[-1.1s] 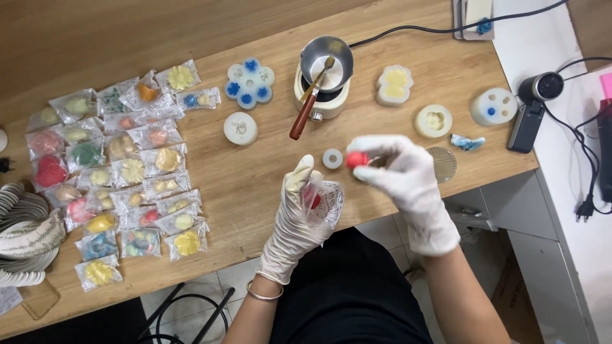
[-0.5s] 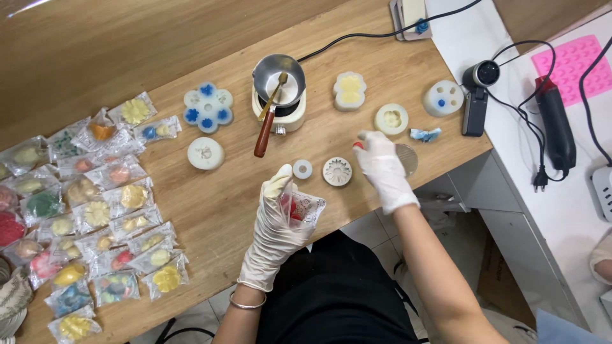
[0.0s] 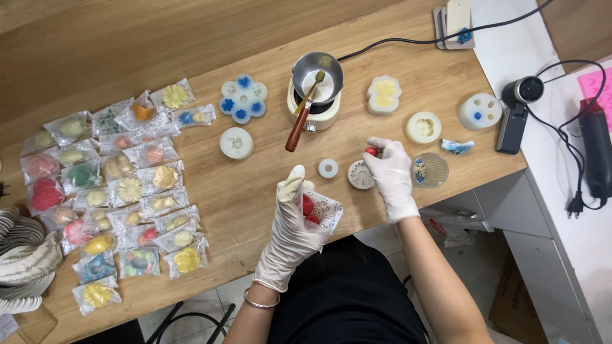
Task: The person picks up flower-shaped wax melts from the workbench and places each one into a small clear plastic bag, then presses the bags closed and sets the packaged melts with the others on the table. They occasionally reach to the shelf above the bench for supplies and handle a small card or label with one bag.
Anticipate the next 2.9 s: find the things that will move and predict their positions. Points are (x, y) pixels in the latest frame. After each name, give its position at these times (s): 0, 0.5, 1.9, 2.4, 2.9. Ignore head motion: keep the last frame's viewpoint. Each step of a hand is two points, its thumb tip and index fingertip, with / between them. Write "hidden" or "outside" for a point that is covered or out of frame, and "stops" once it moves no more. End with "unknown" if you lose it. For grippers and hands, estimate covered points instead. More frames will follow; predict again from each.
small clear printed plastic bag: (321, 212) (328, 206) (334, 194) (331, 212) (319, 202)
left hand: (336, 215)/(301, 173) (344, 213)/(307, 169) (312, 192)/(333, 194) (317, 223)/(290, 176) (326, 231)/(321, 190)
right hand: (367, 154)/(371, 141) (359, 208)/(355, 182) (377, 169)/(385, 144) (341, 197)/(341, 195) (347, 187)/(340, 175)

